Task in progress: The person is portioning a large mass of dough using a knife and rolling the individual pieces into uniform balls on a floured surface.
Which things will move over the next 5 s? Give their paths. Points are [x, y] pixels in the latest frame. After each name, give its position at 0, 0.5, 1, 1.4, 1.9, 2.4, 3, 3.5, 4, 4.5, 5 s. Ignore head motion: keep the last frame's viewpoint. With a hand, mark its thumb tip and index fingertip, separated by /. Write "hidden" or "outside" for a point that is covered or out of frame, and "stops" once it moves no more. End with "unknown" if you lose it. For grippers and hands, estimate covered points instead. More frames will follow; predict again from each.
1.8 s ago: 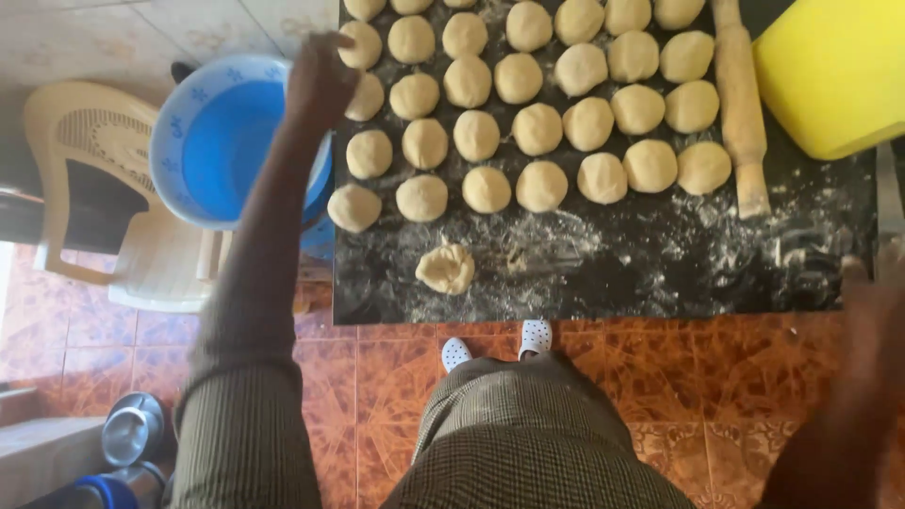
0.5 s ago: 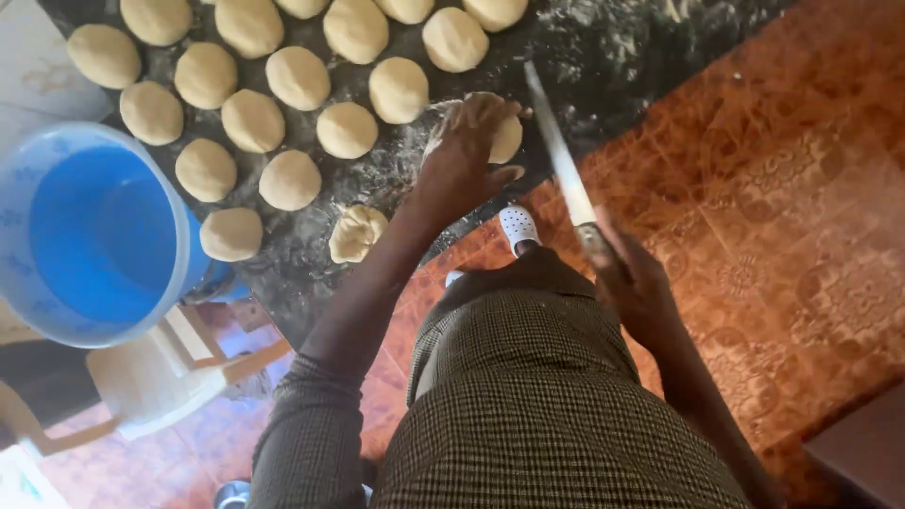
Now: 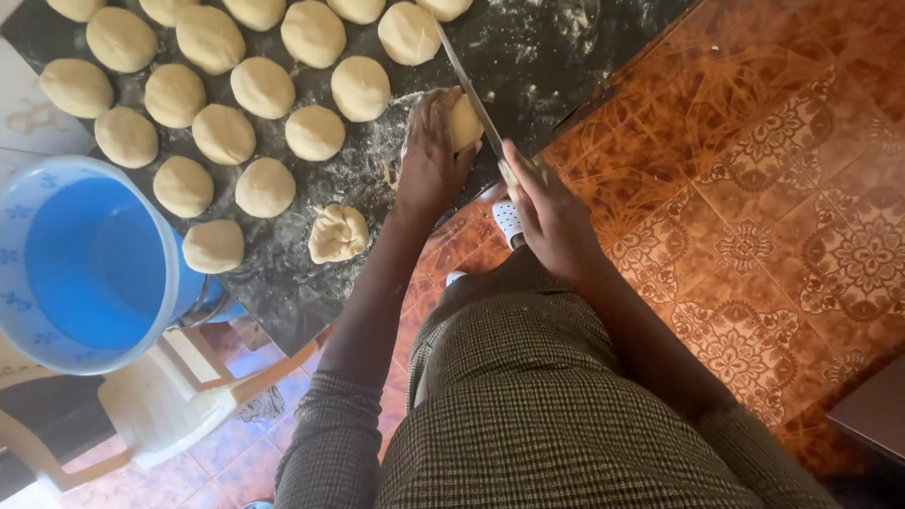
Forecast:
wooden-handled knife: [481, 116] [472, 121] [518, 175] [671, 87] outside [552, 48] stops
smooth dough ball: [461, 122] [460, 118] [463, 123] [441, 135] stops
wrinkled lump of dough scraps: [337, 233] [337, 233] [337, 233] [337, 233] [337, 233] [337, 233] [349, 237] [340, 237] [349, 229] stops
small dough slice: hidden hidden [485, 119] [485, 119] [520, 99] [372, 203] hidden hidden hidden hidden hidden
left hand: [476, 144]/[457, 93] [473, 138]/[454, 96] [469, 143]/[453, 89] [502, 98]/[510, 82] [503, 116]/[519, 94] [371, 210]/[346, 204] [330, 260]/[298, 242] [313, 253]/[293, 230] [320, 248]/[306, 230] [338, 253]/[300, 224] [346, 249]/[318, 220]
right hand: [517, 193]/[510, 148] [521, 208]/[507, 163] [574, 245]/[560, 203] [703, 163]/[699, 114] outside [386, 207]/[366, 170] [337, 261]/[318, 222] [343, 265]/[296, 231] [359, 255]/[303, 206] [368, 246]/[322, 221] [358, 255]/[318, 203]

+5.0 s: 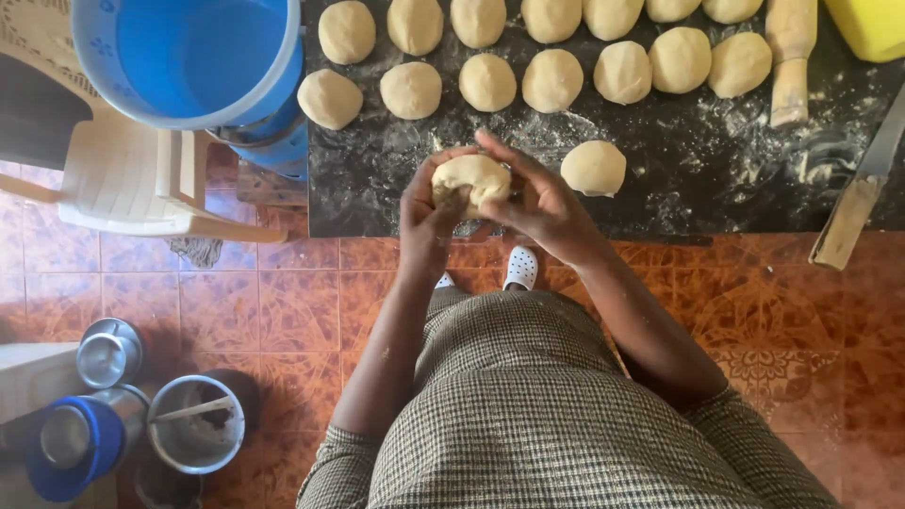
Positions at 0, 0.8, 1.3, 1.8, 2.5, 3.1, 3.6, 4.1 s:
wooden-handled knife: [865, 181] [865, 181] [865, 181] [865, 181] [865, 181] [865, 181] [865, 181] [854, 207]
wrinkled lump of dough scraps: [471, 182] [490, 191] [509, 195] [511, 196] [503, 219] [479, 205] [429, 185] [384, 173]
left hand: [467, 190]/[466, 149] [496, 202]/[497, 167] [503, 225]/[520, 188] [489, 220]/[495, 153] [502, 224]/[522, 202] [472, 208]/[480, 171] [428, 193]/[445, 169] [436, 112]/[409, 56]
right hand: [486, 204]/[490, 136] [489, 204]/[484, 159] [498, 210]/[491, 165] [505, 209]/[497, 165] [503, 231]/[484, 184] [501, 245]/[472, 167] [471, 246]/[460, 171] [823, 193]/[868, 191]

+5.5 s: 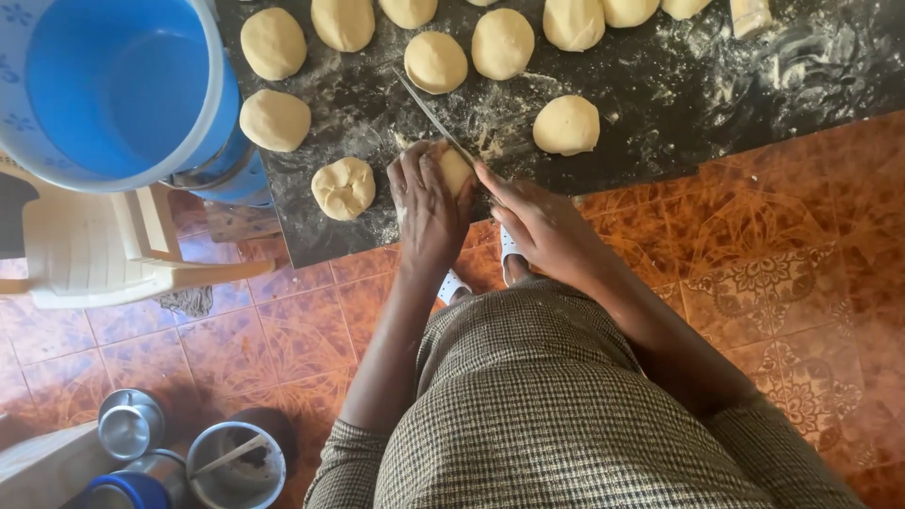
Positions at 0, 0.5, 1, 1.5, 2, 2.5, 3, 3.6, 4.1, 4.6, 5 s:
wooden-handled knife: [450, 139] [535, 201] [618, 145] [729, 106] [897, 100] [856, 39] [841, 69] stops
smooth dough ball: [567, 124] [567, 124] [567, 124] [567, 124] [567, 124] [567, 124] [567, 124] [579, 137] [529, 142] [562, 138] outside
wrinkled lump of dough scraps: [344, 188] [344, 188] [344, 188] [344, 188] [375, 191] [338, 199] [318, 216] [330, 199] stops
smooth dough ball: [450, 170] [440, 169] [349, 81] stops
small dough slice: hidden [517, 163] [517, 163] [330, 209] hidden hidden hidden hidden hidden hidden hidden
left hand: [472, 175]/[444, 144] [460, 191]/[439, 145] [460, 126]/[457, 98] [342, 197]/[346, 192] [369, 201]/[359, 175] [341, 208]/[326, 174] [306, 217]/[299, 193] [459, 175]/[406, 138] [522, 157]/[500, 124] [591, 136]/[559, 101] outside
right hand: [496, 212]/[476, 168] [566, 262]/[546, 221] [628, 227]/[637, 182] [727, 179]/[750, 130] [853, 155]/[886, 125] [807, 104]/[863, 61] [624, 128]/[617, 98] [559, 159]/[581, 95] [596, 145]/[579, 89] [638, 149]/[595, 44] [619, 104]/[657, 26]

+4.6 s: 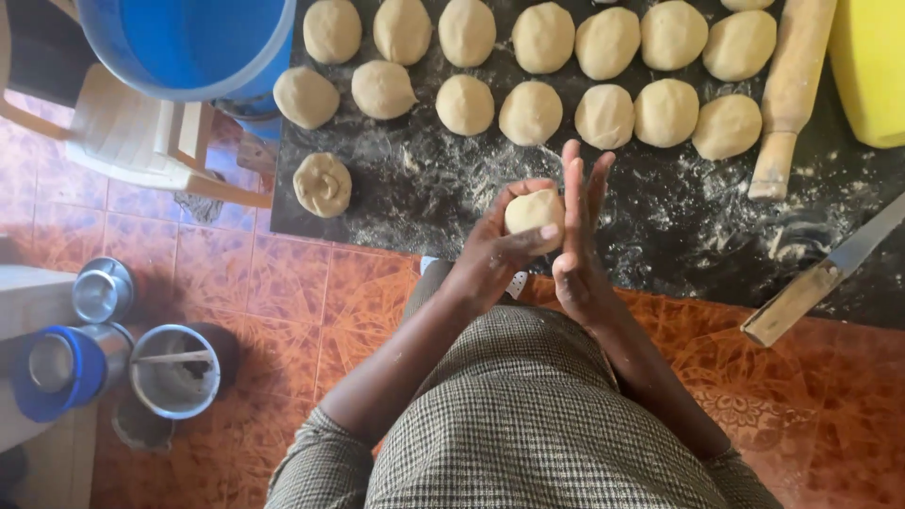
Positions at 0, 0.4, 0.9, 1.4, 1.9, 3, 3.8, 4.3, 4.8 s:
wooden-handled knife: [834, 269] [834, 269] [834, 269] [834, 269] [834, 269] [736, 304] [555, 239] [554, 269] [577, 242]
smooth dough ball: [534, 219] outside outside outside outside hidden hidden hidden hidden
smooth dough ball: outside outside outside outside outside [512, 210] [521, 219] [527, 223] [506, 237]
left hand: [552, 231]/[544, 186] outside outside outside outside [517, 202]/[525, 178] [539, 248]/[540, 199] [539, 247]/[539, 199] [514, 269]/[526, 209]
right hand: [564, 268]/[574, 157] [579, 216]/[642, 163] [599, 245]/[651, 228] [687, 324]/[717, 320] [720, 376]/[742, 375] [754, 373]/[721, 372] [571, 324]/[574, 281] [557, 352]/[559, 307] [588, 329]/[589, 287]

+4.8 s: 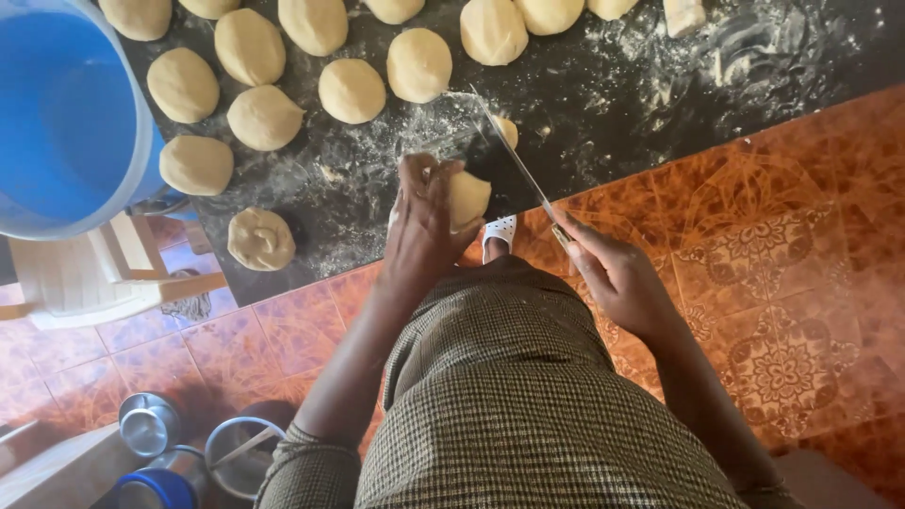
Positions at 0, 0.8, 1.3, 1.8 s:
wooden-handled knife: [526, 173] [801, 143] [827, 65] hidden
small dough slice: [506, 131] [506, 131] [506, 131] [497, 200]
left hand: [480, 229]/[460, 167] outside outside [485, 206]/[478, 190]
right hand: [574, 252]/[556, 211] [803, 198]/[804, 156] [800, 116]/[841, 71] [516, 184]/[520, 162]

